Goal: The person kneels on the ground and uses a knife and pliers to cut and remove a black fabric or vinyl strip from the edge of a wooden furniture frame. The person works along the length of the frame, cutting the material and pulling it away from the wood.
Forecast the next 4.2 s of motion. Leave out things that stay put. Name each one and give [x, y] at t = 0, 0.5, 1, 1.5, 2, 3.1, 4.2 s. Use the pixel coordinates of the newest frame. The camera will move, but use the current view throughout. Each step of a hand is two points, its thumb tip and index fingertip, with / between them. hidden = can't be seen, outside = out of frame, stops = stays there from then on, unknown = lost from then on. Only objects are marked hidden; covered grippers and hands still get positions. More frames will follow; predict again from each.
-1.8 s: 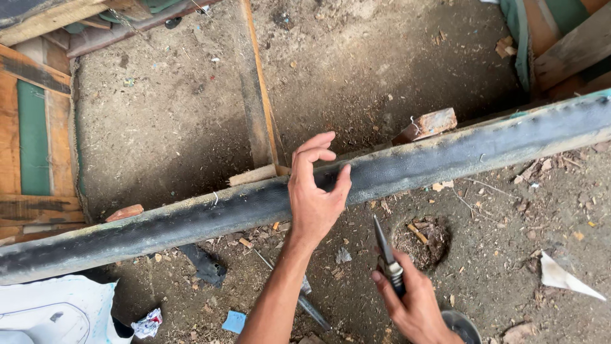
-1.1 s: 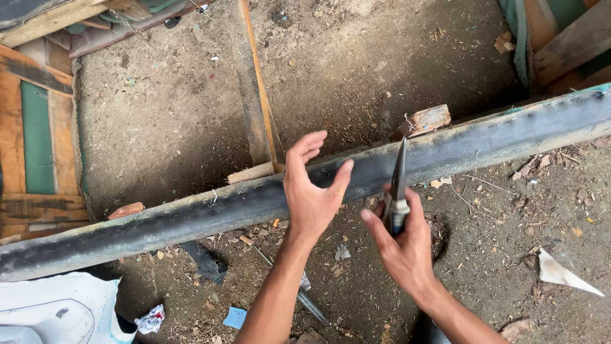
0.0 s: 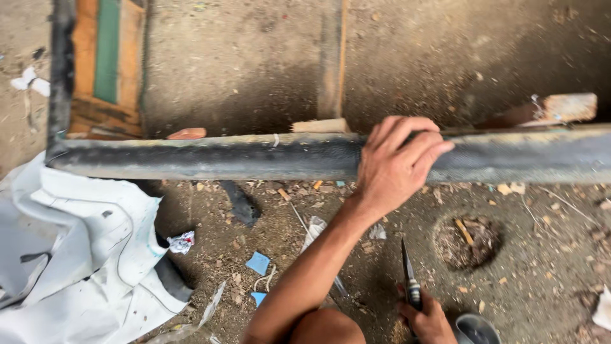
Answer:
needle-nose pliers with blue-grey handles: [412, 287] [412, 284] [409, 273] [431, 243] [423, 189] [406, 197] [383, 183]
left hand: [447, 150]/[440, 141] [453, 160]/[444, 159] [394, 129]/[397, 125] [393, 127]/[387, 125] [387, 121]/[386, 115] [376, 105]/[382, 95] [370, 99]/[373, 88]
right hand: [399, 305]/[401, 290] [394, 288]/[396, 275] [400, 289]/[398, 280] [423, 279]/[417, 244] [412, 210]/[406, 184] [395, 223]/[388, 193] [374, 195]/[375, 181]

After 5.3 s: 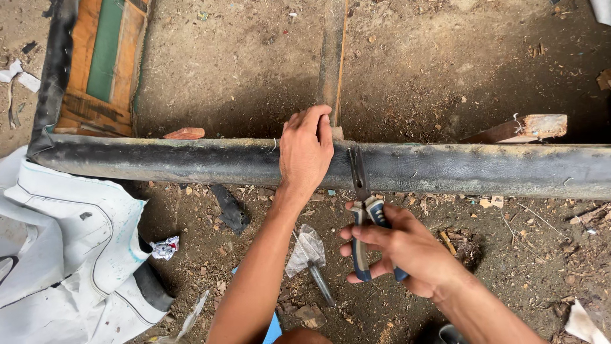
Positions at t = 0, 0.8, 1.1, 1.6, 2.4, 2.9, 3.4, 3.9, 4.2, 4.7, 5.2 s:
needle-nose pliers with blue-grey handles: [368, 207] [352, 250] [343, 219] [334, 203] [312, 218] [321, 206] [367, 274] [365, 282] [362, 278] [390, 243] [390, 243]
left hand: [324, 117]/[325, 111] [320, 116]/[320, 106] [318, 116]/[318, 106] [318, 118]/[318, 107] [312, 118]/[312, 104] [310, 115]/[311, 103] [281, 128]/[282, 116] [276, 153]/[273, 148] [296, 144]/[283, 150] [287, 146]/[273, 157] [292, 143]/[281, 156]
right hand: [355, 225]/[348, 213] [351, 246]/[342, 221] [335, 222]/[328, 209] [326, 217]/[325, 211] [315, 222]/[311, 215] [319, 208]/[321, 204] [365, 278]/[366, 271] [389, 293]/[387, 262] [391, 294]/[389, 263] [332, 312]/[335, 304] [352, 293]/[354, 287]

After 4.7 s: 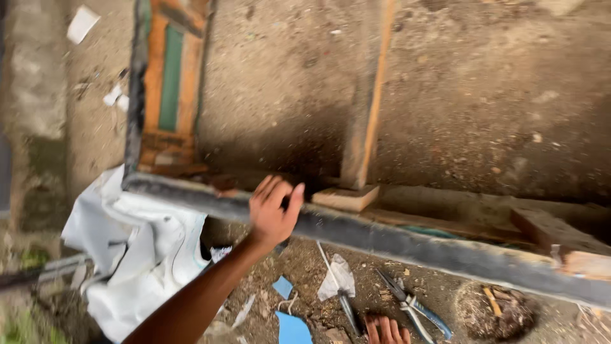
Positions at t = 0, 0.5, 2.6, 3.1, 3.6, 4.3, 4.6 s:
long screwdriver with dark handle: [339, 290] [339, 290] [336, 297] [339, 321] [363, 318] [365, 306] [377, 296]
right hand: [360, 327]/[363, 319] [380, 311]/[382, 304] outside/[424, 334] outside outside outside/[444, 343] outside/[449, 338]

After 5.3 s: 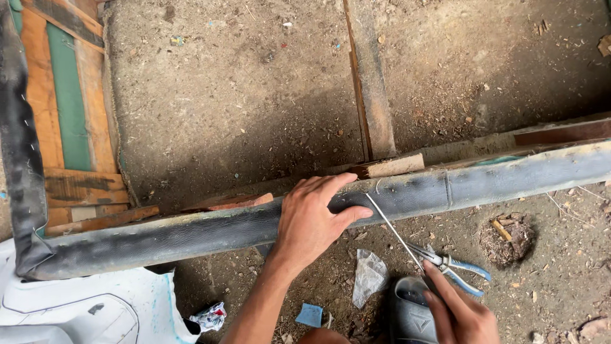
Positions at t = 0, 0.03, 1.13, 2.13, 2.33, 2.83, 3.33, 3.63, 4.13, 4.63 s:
long screwdriver with dark handle: [417, 264] [420, 266] [396, 257] [391, 256] [393, 248] [384, 255] [366, 267] [355, 264] [358, 258] [371, 254]
left hand: [371, 217]/[353, 177] [371, 218]/[354, 176] [356, 208]/[353, 177] [343, 209]/[322, 175] [339, 209]/[319, 182] [336, 214]/[317, 186] [321, 209]/[316, 190] [322, 209]/[318, 191] [317, 204]/[315, 189] [313, 218]/[299, 201]
right hand: [428, 295]/[431, 266] [432, 301]/[435, 271] [409, 291]/[410, 264] [410, 291]/[405, 261] [420, 293]/[405, 260] [407, 297]/[390, 261] [389, 301]/[379, 274] [369, 297]/[363, 271] [373, 292]/[374, 269] [394, 292]/[384, 260]

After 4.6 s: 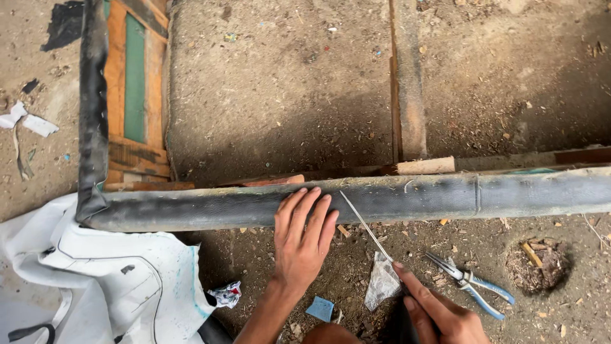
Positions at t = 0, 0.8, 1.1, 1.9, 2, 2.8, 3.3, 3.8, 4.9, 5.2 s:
long screwdriver with dark handle: [389, 258] [388, 262] [359, 262] [342, 266] [339, 279] [332, 258] [323, 251] [324, 246] [317, 252] [310, 250]
left hand: [338, 215]/[327, 197] [292, 190]/[283, 174] [300, 193]/[291, 178] [302, 194]/[299, 175] [303, 201]/[297, 175] [306, 193]/[298, 174] [317, 194]/[292, 178] [315, 190]/[292, 177] [291, 184]/[303, 169] [289, 187]/[305, 171]
right hand: [407, 299]/[401, 265] [418, 302]/[399, 270] [368, 315]/[362, 266] [337, 308]/[350, 272] [339, 322]/[348, 284] [333, 299]/[339, 264] [316, 286]/[329, 255] [315, 272]/[329, 246] [322, 285]/[323, 256] [313, 293]/[319, 257]

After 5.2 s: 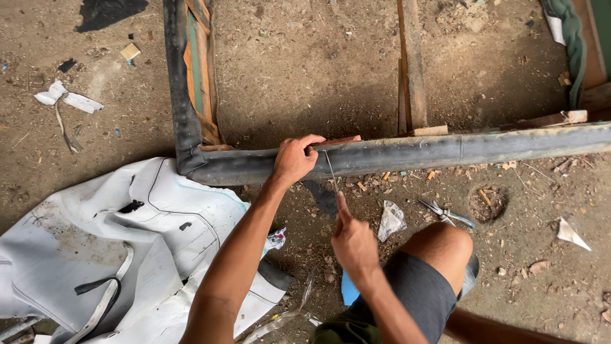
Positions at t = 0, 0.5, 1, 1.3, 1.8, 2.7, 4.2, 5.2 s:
long screwdriver with dark handle: [337, 189] [334, 192] [338, 187] [339, 182] [328, 188] [321, 184] [302, 187] [292, 189]
left hand: [312, 150]/[323, 138] [317, 148]/[319, 139] [305, 149]/[308, 143] [303, 149]/[307, 143] [301, 148]/[305, 143] [296, 154]/[292, 147] [275, 149]/[276, 146] [268, 144]/[271, 140]
right hand: [342, 216]/[342, 194] [333, 215]/[338, 194] [348, 209]/[344, 189] [350, 199]/[344, 182] [334, 211]/[334, 190] [331, 205]/[326, 187] [312, 208]/[306, 188] [295, 217]/[300, 192]

